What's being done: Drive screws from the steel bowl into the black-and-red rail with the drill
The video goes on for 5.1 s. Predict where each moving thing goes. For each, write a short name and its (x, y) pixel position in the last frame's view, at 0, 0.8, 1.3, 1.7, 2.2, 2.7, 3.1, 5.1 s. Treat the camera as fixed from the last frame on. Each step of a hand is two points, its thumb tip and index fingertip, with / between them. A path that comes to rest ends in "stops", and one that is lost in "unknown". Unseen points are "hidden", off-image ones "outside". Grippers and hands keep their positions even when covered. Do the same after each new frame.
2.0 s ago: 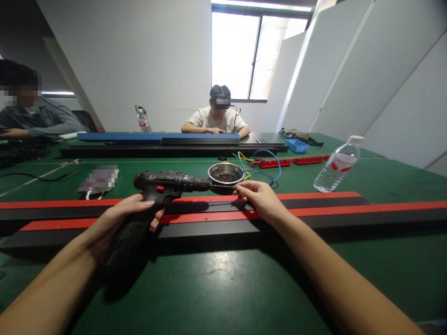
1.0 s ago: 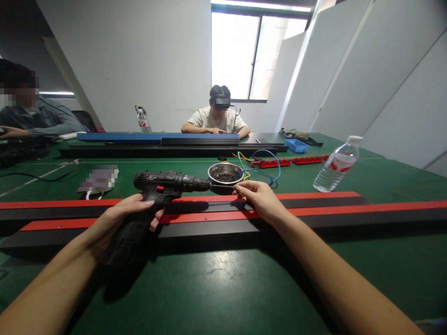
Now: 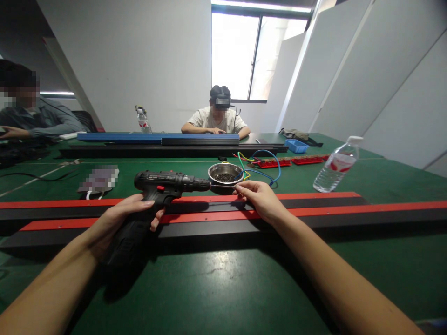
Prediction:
black cordless drill: (155, 195) (156, 196) (155, 196) (156, 196) (155, 195) (155, 196) (156, 196) (198, 147)
left hand: (161, 206)/(160, 202) (159, 208)/(159, 202) (159, 207)/(159, 202) (162, 205)/(161, 202) (159, 205)/(160, 202) (158, 206)/(156, 203) (159, 206)/(158, 203) (188, 156)/(179, 151)
right hand: (232, 187)/(234, 191) (233, 187)/(234, 191) (233, 187)/(234, 191) (233, 188)/(234, 190) (233, 188)/(233, 190) (233, 187)/(233, 190) (233, 187)/(233, 191) (211, 239)/(205, 217)

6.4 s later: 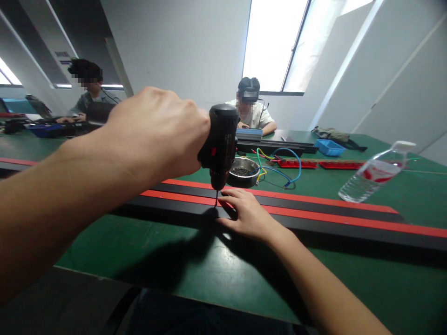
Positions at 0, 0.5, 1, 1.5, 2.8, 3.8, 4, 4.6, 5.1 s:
black cordless drill: (219, 142) (215, 141) (215, 140) (215, 140) (215, 140) (159, 155) (149, 157) (179, 176) (180, 178)
right hand: (218, 220)/(216, 201) (218, 220)/(218, 201) (218, 221)/(217, 203) (218, 221)/(217, 203) (219, 220)/(217, 204) (220, 207)/(218, 207) (228, 200)/(227, 202) (246, 167)/(245, 167) (237, 177)/(237, 173)

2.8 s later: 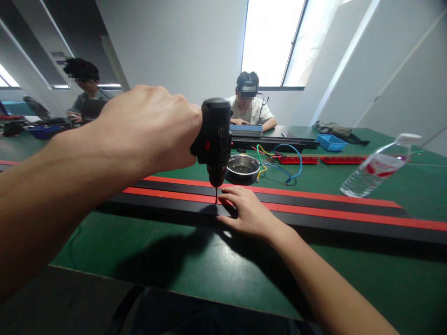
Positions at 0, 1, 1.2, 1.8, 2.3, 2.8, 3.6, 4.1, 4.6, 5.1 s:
black cordless drill: (214, 137) (156, 153) (146, 155) (178, 174) (179, 176) (179, 176) (179, 176) (180, 176) (185, 180) (189, 183)
right hand: (219, 218)/(217, 202) (220, 205)/(218, 205) (228, 197)/(227, 199) (247, 164)/(245, 164) (237, 174)/(237, 170) unknown

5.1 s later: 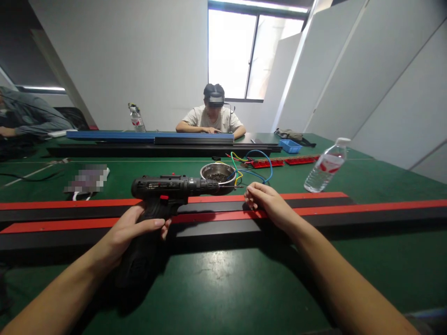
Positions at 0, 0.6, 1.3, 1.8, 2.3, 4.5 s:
right hand: (245, 186)/(250, 198) (244, 185)/(247, 197) (243, 187)/(245, 197) (243, 188)/(245, 199) (243, 190)/(246, 196) (259, 199)/(269, 206)

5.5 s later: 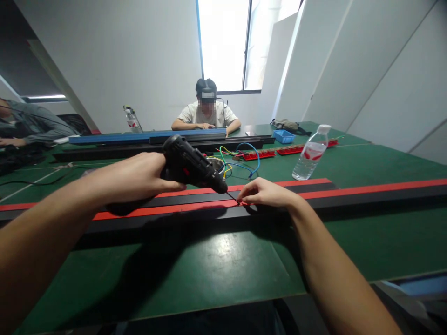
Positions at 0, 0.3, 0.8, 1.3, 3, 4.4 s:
black cordless drill: (180, 167) (162, 182) (153, 189) (157, 191) (143, 186) (141, 187)
left hand: (188, 183)/(181, 169) (176, 191)/(172, 192) (165, 192)/(162, 195) (168, 195)/(165, 197) (154, 188)/(153, 189) (153, 188)/(151, 190)
right hand: (243, 203)/(239, 205) (241, 205)/(240, 205) (230, 172)/(228, 179) (228, 175)/(234, 185) (207, 178)/(206, 173) (208, 170)/(208, 171)

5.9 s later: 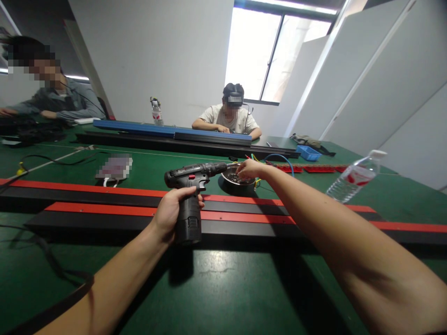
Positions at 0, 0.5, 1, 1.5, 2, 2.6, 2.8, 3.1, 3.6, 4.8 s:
right hand: (240, 179)/(236, 177) (238, 178)/(236, 178) (240, 179)/(237, 178) (232, 180)/(235, 178) (237, 181)/(237, 177) (238, 180)/(237, 177) (236, 180)/(236, 176) (237, 179)/(236, 177) (240, 181)/(238, 178) (254, 184)/(257, 181)

